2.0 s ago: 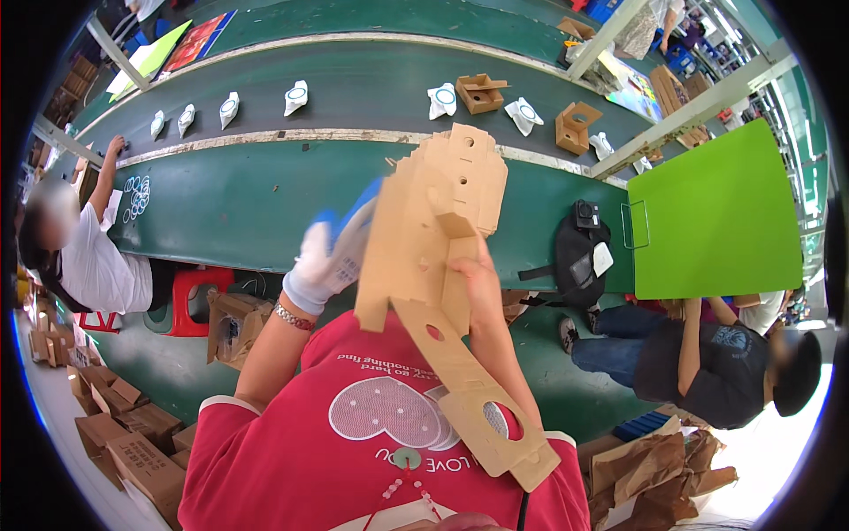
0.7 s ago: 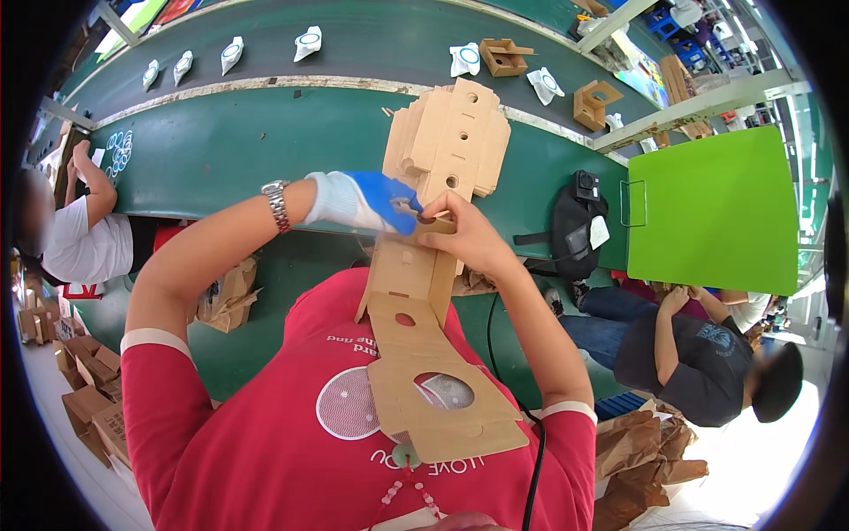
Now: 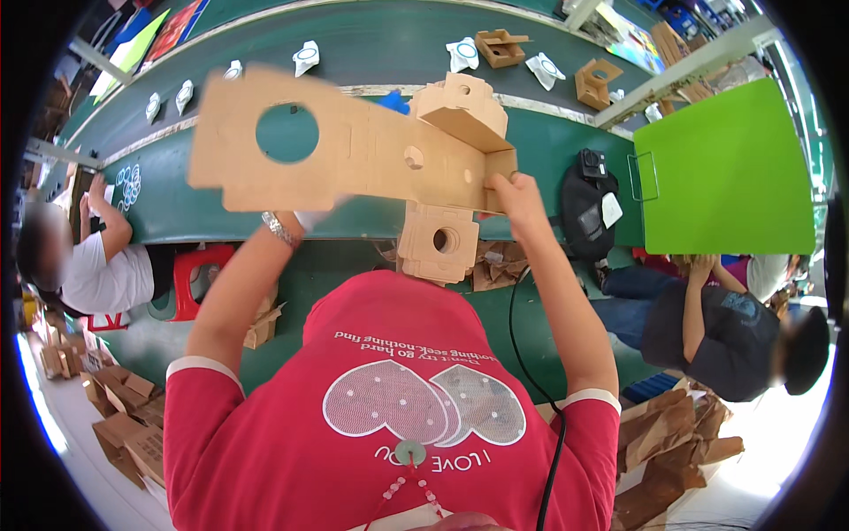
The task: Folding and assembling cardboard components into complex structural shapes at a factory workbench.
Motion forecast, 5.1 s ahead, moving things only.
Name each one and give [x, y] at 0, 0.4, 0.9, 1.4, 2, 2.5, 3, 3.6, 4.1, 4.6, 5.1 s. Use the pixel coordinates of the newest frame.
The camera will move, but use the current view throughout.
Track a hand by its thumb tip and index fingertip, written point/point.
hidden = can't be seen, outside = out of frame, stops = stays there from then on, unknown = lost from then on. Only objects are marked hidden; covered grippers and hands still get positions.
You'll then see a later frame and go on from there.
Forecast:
die-cut cardboard box insert: [391, 153] [380, 135] [418, 204] [413, 211] [434, 223] [423, 272] [433, 192] [445, 201] [445, 204] [437, 234] [440, 234]
left hand: [398, 166]/[407, 112] [405, 177]/[408, 151] [395, 214]/[427, 197] [399, 224]/[408, 207] [386, 224]/[401, 216] [429, 224]/[421, 202] [445, 237]/[420, 170] [470, 231]/[442, 174] [465, 233]/[439, 173] [421, 225]/[434, 192] [424, 217]/[429, 200]
right hand: [486, 183]/[484, 192] [443, 208]/[469, 162] [471, 214]/[464, 185] [441, 212]/[435, 206] [466, 227]/[445, 229] [431, 233]/[436, 229] [457, 191]/[472, 190] [460, 199]/[472, 195] [455, 199]/[469, 195] [440, 209]/[440, 202] [463, 238]/[458, 206]

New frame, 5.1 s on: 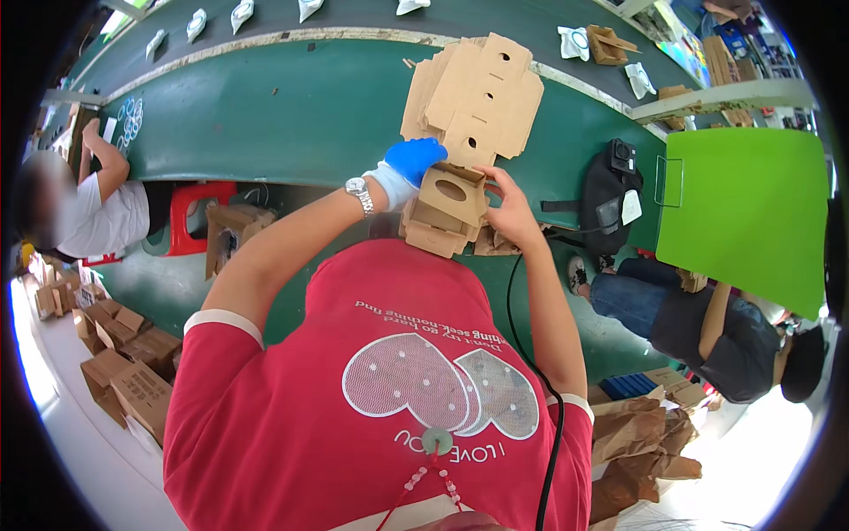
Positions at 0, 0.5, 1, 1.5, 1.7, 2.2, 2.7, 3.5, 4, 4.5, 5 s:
die-cut cardboard box insert: [451, 199] [472, 161] outside outside stops
die-cut cardboard box insert: [482, 117] [482, 117] [482, 117] [480, 129] [485, 125] [478, 122] [466, 99] [311, 123] [397, 177] [377, 243] [398, 275]
left hand: [436, 175]/[444, 159] [438, 172]/[437, 143] [462, 16]/[460, 18] [416, 159]/[406, 149] [443, 196]/[431, 178] [460, 198]/[425, 166] [448, 169]/[433, 161] [270, 81]/[286, 64] [346, 167]/[361, 147] [352, 153]/[359, 108] [385, 161]/[396, 156]
right hand: [474, 205]/[475, 171] [479, 174]/[479, 158] [512, 161]/[531, 154] [472, 205]/[490, 185] [465, 200]/[480, 179] [482, 195]/[489, 170] [465, 186]/[467, 188] [404, 147]/[369, 195] [410, 162]/[422, 114] [403, 200]/[423, 132] [447, 177]/[420, 172]

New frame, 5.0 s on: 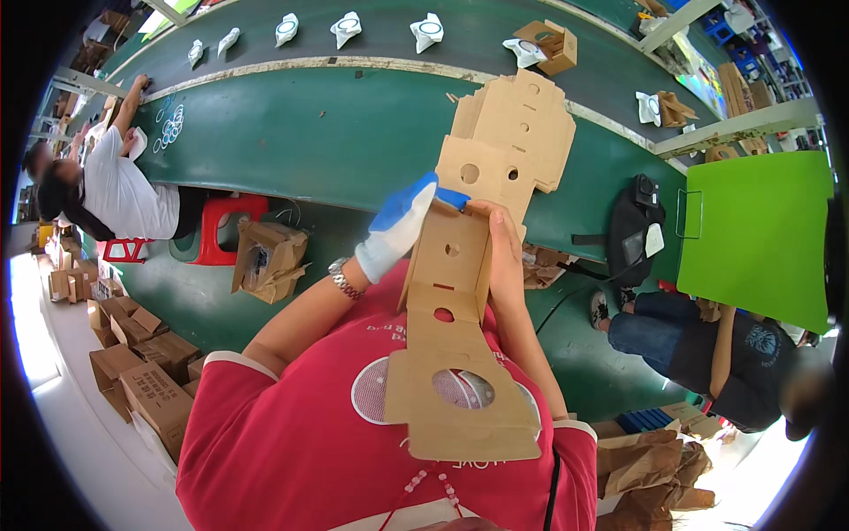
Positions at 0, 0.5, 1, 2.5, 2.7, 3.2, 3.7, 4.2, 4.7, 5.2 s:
die-cut cardboard box insert: [448, 299] [449, 299] [473, 319] [425, 128] [486, 168] [474, 211] [474, 219] [484, 215] [480, 280] [507, 175]
left hand: [435, 193]/[444, 189] [453, 193]/[455, 177] [477, 248]/[480, 227] [475, 205]/[479, 156] [461, 169]/[494, 162] [451, 212]/[472, 212] [457, 215]/[469, 197] [460, 236]/[461, 205] [479, 229]/[485, 212] [443, 179]/[445, 158]
right hand: [494, 210]/[469, 205] [521, 205]/[499, 211] [493, 235]/[482, 227] [503, 191]/[501, 180] [545, 203]/[531, 177] [500, 231]/[502, 211] [504, 222]/[496, 220] [500, 233]/[498, 224] [504, 228]/[500, 222] [530, 175]/[527, 184]

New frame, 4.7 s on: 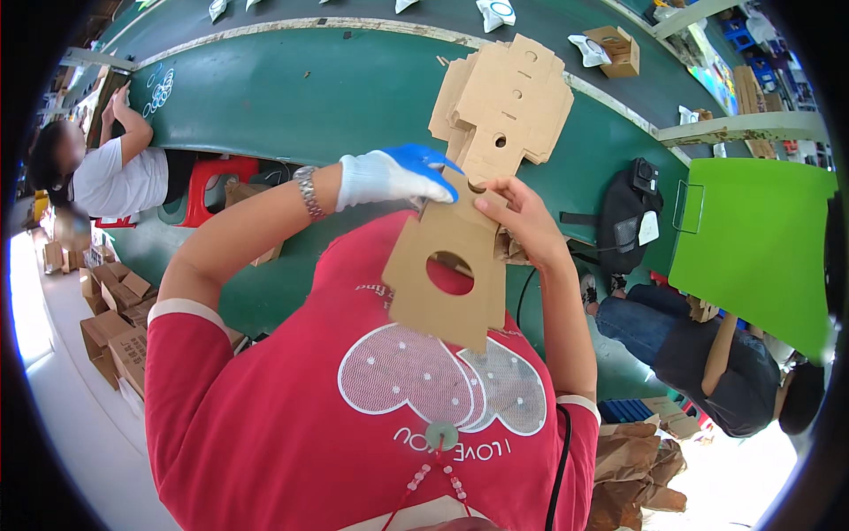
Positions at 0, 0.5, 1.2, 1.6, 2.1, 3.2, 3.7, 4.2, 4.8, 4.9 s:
die-cut cardboard box insert: [451, 252] [504, 136] [528, 145] [517, 143] [476, 154] [532, 0] [575, 17] stops
die-cut cardboard box insert: [508, 119] [508, 119] [508, 119] [508, 119] [508, 119] [508, 119] [506, 130] [520, 122] [504, 143] [499, 169]
left hand: [453, 197]/[462, 180] [422, 143]/[427, 121] [512, 183]/[493, 115] [513, 185]/[503, 118] [462, 158]/[472, 134] [472, 26]/[472, 31] [441, 151]/[438, 138] [485, 195]/[472, 181] [450, 80]/[466, 78] [464, 124]/[477, 122]
right hand: [480, 198]/[479, 191] [518, 145]/[515, 155] [510, 158]/[521, 162] [508, 156]/[522, 154] [496, 154]/[491, 147] [534, 153]/[546, 152] [474, 215]/[509, 206] [507, 192]/[522, 190] [521, 188]/[495, 192] [572, 130]/[530, 117]

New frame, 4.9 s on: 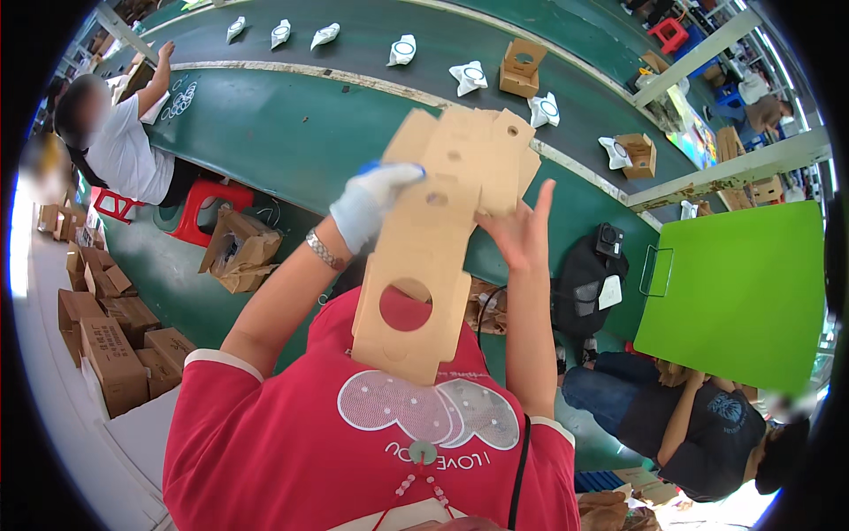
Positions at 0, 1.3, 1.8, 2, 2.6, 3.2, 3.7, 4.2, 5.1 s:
die-cut cardboard box insert: [435, 212] [418, 291] [423, 308] [417, 293] [435, 296] [435, 294] [422, 161] [427, 191] [448, 243]
left hand: [416, 174]/[430, 175] [406, 212]/[426, 218] [433, 233]/[431, 214] [406, 158]/[432, 166] [431, 254]/[440, 235] [438, 228]/[442, 222] [428, 222]/[415, 175] [411, 224]/[427, 211] [414, 275]/[415, 217]
right hand: [515, 183]/[481, 173] [455, 226]/[440, 225] [444, 242]/[445, 218] [444, 229]/[447, 203] [439, 255]/[432, 241] [467, 233]/[464, 231] [435, 209]/[434, 201] [472, 254]/[483, 226] [448, 225]/[467, 211]

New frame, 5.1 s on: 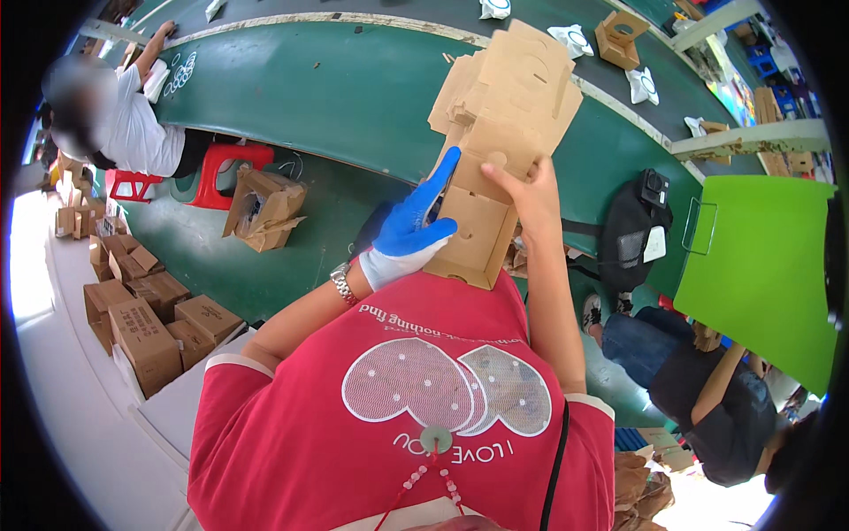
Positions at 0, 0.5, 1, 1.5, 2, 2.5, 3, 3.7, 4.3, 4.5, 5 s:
die-cut cardboard box insert: [488, 186] [480, 187] [471, 193] [472, 212] [472, 203] [481, 204] [470, 284] [497, 131] [517, 123] [490, 128] [493, 136]
left hand: [450, 223]/[449, 157] [451, 225]/[448, 161] [448, 217]/[456, 184] [454, 207]/[464, 187] [453, 215]/[466, 181] [452, 203]/[456, 181] [464, 210]/[474, 195] [432, 108]/[439, 98] [514, 160]/[531, 85] [499, 156]/[502, 93] [484, 141]/[512, 94]
right hand: [487, 165]/[506, 150] [484, 165]/[489, 155] [479, 169]/[486, 157] [499, 200]/[495, 185] [489, 219]/[489, 186] [487, 209]/[494, 188] [495, 206]/[485, 206] [513, 141]/[515, 147] [511, 144]/[522, 149] stops

